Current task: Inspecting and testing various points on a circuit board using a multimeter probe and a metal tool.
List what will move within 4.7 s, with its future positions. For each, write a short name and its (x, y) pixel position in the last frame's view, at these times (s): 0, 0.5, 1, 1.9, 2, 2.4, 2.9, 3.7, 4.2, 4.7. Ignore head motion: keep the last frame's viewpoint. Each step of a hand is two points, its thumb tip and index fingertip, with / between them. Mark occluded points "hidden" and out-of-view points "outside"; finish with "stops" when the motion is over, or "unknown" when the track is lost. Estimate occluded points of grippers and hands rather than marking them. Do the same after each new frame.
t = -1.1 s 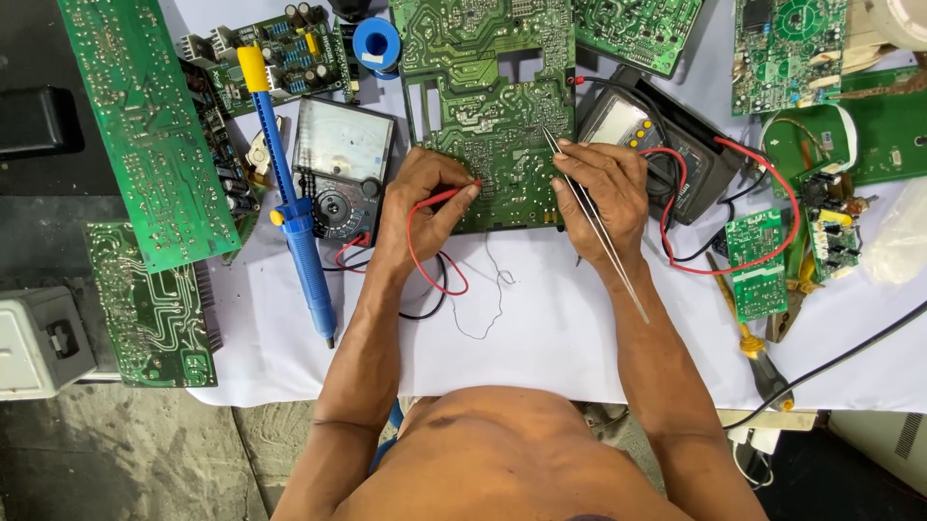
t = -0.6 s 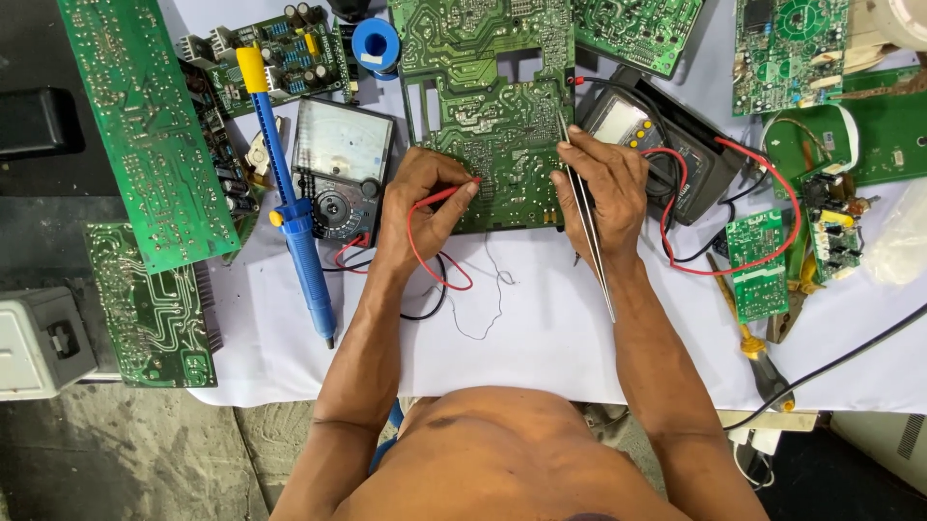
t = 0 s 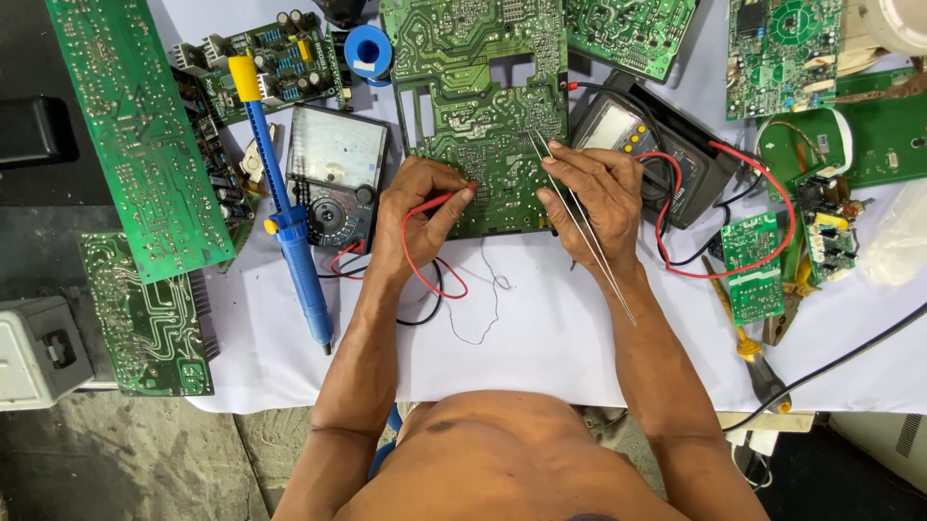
red multimeter probe: (443, 198) (438, 189) (436, 191) (443, 195) (441, 194) (441, 200) (441, 194) (440, 193) (439, 200) (421, 195)
long metal tweezers: (584, 226) (585, 225) (582, 235) (585, 233) (589, 236) (595, 235) (582, 226) (592, 228) (576, 270) (589, 304)
left hand: (471, 190)/(465, 188) (461, 180)/(456, 177) (463, 181)/(458, 176) (471, 192)/(465, 186) (471, 192)/(463, 186) (470, 199)/(463, 195) (468, 188)/(463, 185) (463, 186)/(456, 180) (462, 184)/(454, 179) (439, 179)/(439, 167)
right hand: (536, 186)/(542, 162) (538, 185)/(550, 156) (532, 193)/(538, 164) (545, 185)/(546, 162) (551, 184)/(549, 162) (554, 180)/(553, 161) (546, 179)/(547, 161) (555, 177)/(558, 158) (525, 221)/(528, 200) (621, 257)/(591, 235)

